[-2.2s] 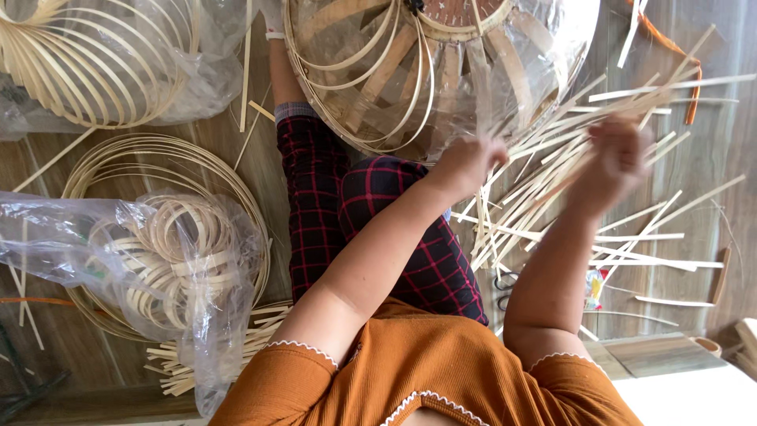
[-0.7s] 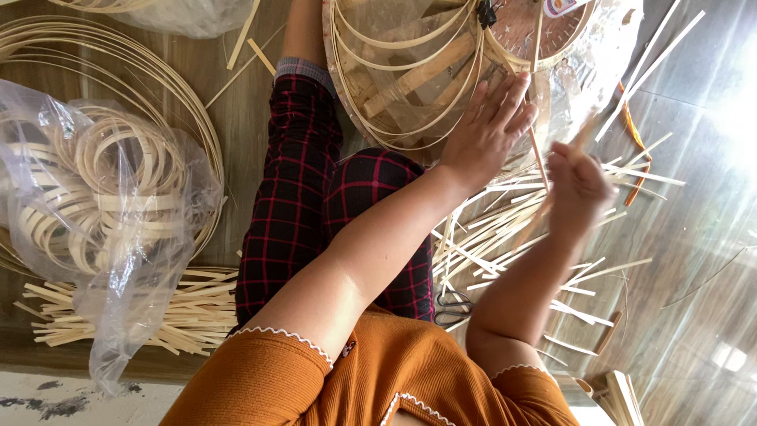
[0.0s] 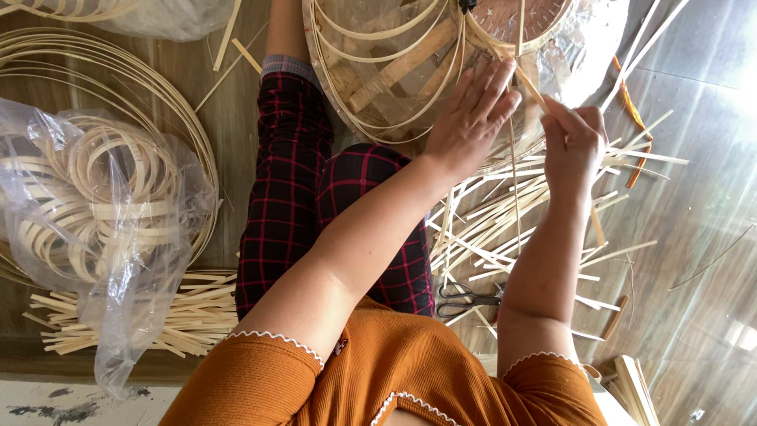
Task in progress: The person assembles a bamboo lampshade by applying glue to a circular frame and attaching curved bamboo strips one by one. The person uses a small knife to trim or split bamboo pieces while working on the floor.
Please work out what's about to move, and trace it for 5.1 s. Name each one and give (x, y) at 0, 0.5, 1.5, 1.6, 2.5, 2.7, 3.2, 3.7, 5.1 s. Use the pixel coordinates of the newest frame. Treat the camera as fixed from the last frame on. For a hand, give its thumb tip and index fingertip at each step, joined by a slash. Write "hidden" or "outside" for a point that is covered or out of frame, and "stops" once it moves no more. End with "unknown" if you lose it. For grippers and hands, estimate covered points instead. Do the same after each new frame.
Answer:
thin bamboo strip: (550, 116) (552, 101) (552, 101) (552, 102) (583, 121) (580, 119) (566, 104) (569, 98) (567, 110)
white glue bottle with yellow nozzle: outside outside outside outside outside outside (607, 44) (581, 88) (549, 65)
left hand: (479, 112)/(522, 89) (487, 113)/(520, 89) (482, 115)/(523, 90) (482, 115)/(523, 91) (496, 117)/(517, 83) (495, 116)/(516, 84) (499, 109)/(517, 81) stops
right hand: (548, 118)/(553, 99) (545, 98)/(549, 78) (546, 98)/(550, 79) (545, 99)/(549, 81) (522, 2)/outside outside (583, 61)/(601, 40) (569, 98)/(592, 80) (535, 60)/(557, 54)

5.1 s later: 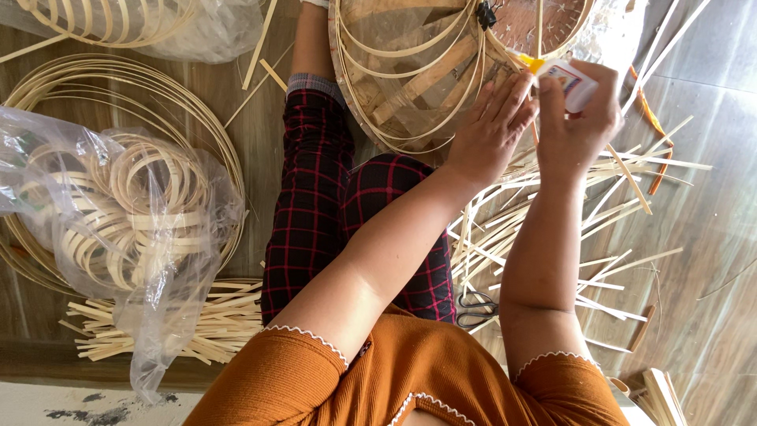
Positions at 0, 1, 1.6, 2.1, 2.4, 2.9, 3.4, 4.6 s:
thin bamboo strip: (585, 124) (585, 114) (629, 128) (628, 124) (638, 127) (698, 134) hidden (679, 59)
white glue bottle with yellow nozzle: (565, 83) (619, 74) outside outside stops
left hand: (520, 124)/(534, 96) (520, 124)/(536, 100) (513, 129)/(537, 99) (516, 124)/(540, 96) (514, 122)/(541, 96) (513, 127)/(543, 98) (522, 129)/(533, 94) (517, 114)/(548, 83)
right hand: (551, 79)/(573, 72) (608, 69)/(617, 63) outside (625, 105)/(667, 79) (582, 229)/(574, 232) (472, 216)/(477, 215) (511, 213)/(510, 212) (507, 186)/(507, 188)

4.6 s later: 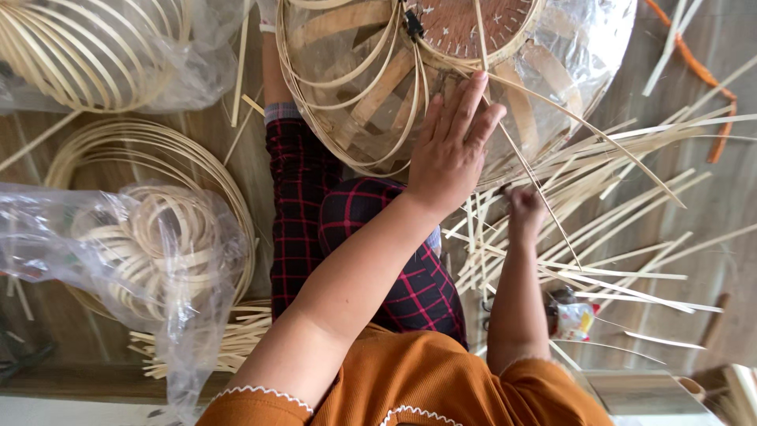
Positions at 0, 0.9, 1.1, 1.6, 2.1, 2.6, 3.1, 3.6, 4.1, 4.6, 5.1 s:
round bamboo lampshade frame on plastic-covered mold: (455, 65) (455, 65) (455, 65) (455, 65) (455, 65) (455, 65) (417, 141) (419, 152) stops
thin bamboo strip: (585, 123) (507, 185) (489, 170) (492, 174) (477, 158) (477, 158) (477, 158) hidden hidden hidden hidden
black binder clip: (506, 191) (484, 64) (462, 55) (457, 54) (462, 58) hidden hidden hidden hidden hidden hidden
small knife with wooden handle: (454, 273) (454, 273) (454, 273) (454, 273) (454, 273) (454, 273) (454, 273) (454, 273) (449, 253) (497, 244) (463, 221)
left hand: (480, 137)/(503, 104) (482, 139)/(495, 108) (484, 138)/(492, 106) (487, 142)/(498, 108) (481, 137)/(502, 113) (386, 163)/(388, 131) (365, 175)/(349, 162) (383, 164)/(378, 151) (381, 170)/(383, 164) (350, 168)/(350, 161) (353, 179)/(356, 169)
right hand: (514, 191)/(515, 192) (479, 86)/(488, 67) (457, 74)/(462, 52) (450, 68)/(453, 53) (485, 189)/(508, 152) (469, 288)/(470, 252) (418, 208)/(420, 205) (495, 273)/(502, 274) (438, 259)/(456, 253) (508, 248)/(517, 238) (465, 225)/(487, 223)

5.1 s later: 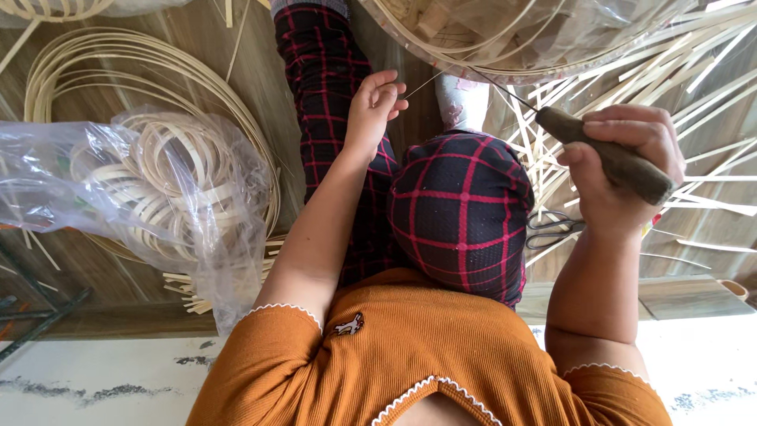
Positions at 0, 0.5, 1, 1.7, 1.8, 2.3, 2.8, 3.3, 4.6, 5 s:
thin bamboo strip: hidden hidden hidden hidden hidden hidden hidden (580, 60) outside outside
small knife with wooden handle: (570, 129) (567, 123) (567, 122) (564, 122) (564, 121) (537, 95) (493, 106) (472, 72) (596, 119) (599, 118)
left hand: (391, 88)/(393, 76) (391, 88)/(395, 76) (391, 88)/(394, 76) (392, 90)/(395, 78) (393, 90)/(396, 78) (502, 135)/(508, 67) (547, 98)/(571, 81) (523, 30)/(544, 13) (597, 159)/(639, 81) (441, 77)/(450, 68)
right hand: (561, 135)/(592, 132) (560, 129)/(589, 123) (563, 134)/(589, 124) (565, 133)/(586, 123) (564, 128)/(585, 119) (506, 105)/(532, 71) unknown

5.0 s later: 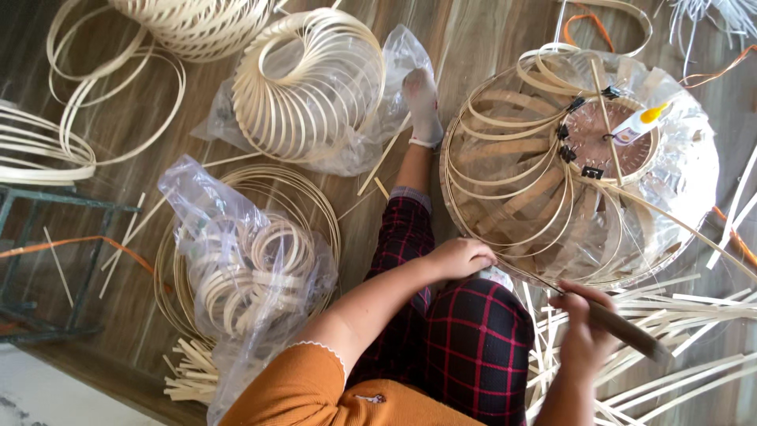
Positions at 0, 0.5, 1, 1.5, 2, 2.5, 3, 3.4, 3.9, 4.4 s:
thin bamboo strip: (619, 225) (619, 225) (619, 225) (619, 225) (619, 225) (626, 256) (614, 261) (605, 262) (522, 223) (522, 223)
small knife with wooden handle: (597, 314) (612, 350) (596, 327) (575, 298) (538, 283) (529, 257) (527, 252) (529, 253) (561, 298) (643, 367)
left hand: (490, 261)/(496, 259) (472, 269)/(492, 258) (482, 283)/(497, 256) (523, 290)/(543, 264) (568, 296)/(589, 291) (569, 260)/(584, 254) (570, 253)/(581, 247) (571, 254)/(581, 249) (607, 315)/(616, 277) (479, 269)/(501, 263)
right hand: (572, 297)/(572, 290) (599, 338)/(607, 334) (579, 310)/(589, 305) (553, 280)/(565, 275) unknown

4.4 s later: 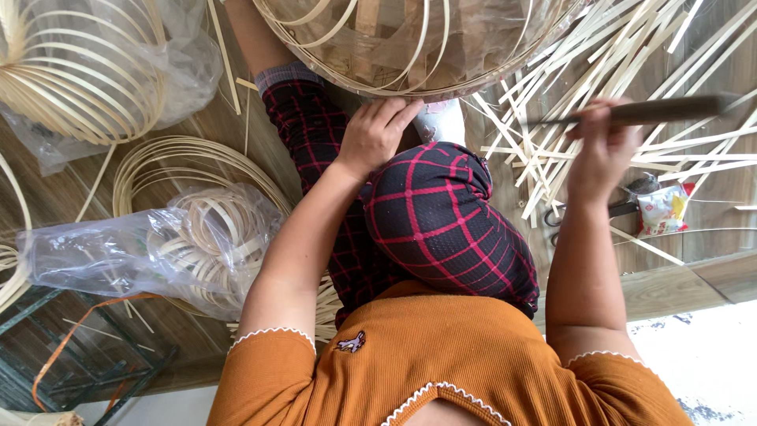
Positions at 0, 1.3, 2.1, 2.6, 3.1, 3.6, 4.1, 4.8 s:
small knife with wooden handle: (633, 114) (520, 153) stops
flat bamboo strip: hidden hidden hidden hidden (624, 80) (636, 99) (648, 51) (738, 79)
left hand: (402, 122)/(420, 99) (426, 140)/(424, 93) (314, 123)/(285, 75) (359, 131)/(325, 95) (354, 128)/(333, 93) (324, 127)/(278, 93) (293, 132)/(249, 106) (231, 97)/(171, 69)
right hand: (596, 109)/(591, 108) outside (461, 126)/(460, 104) (556, 120)/(558, 114) (595, 97)/(604, 94) (623, 114)/(625, 109) (635, 35)/(632, 28) outside

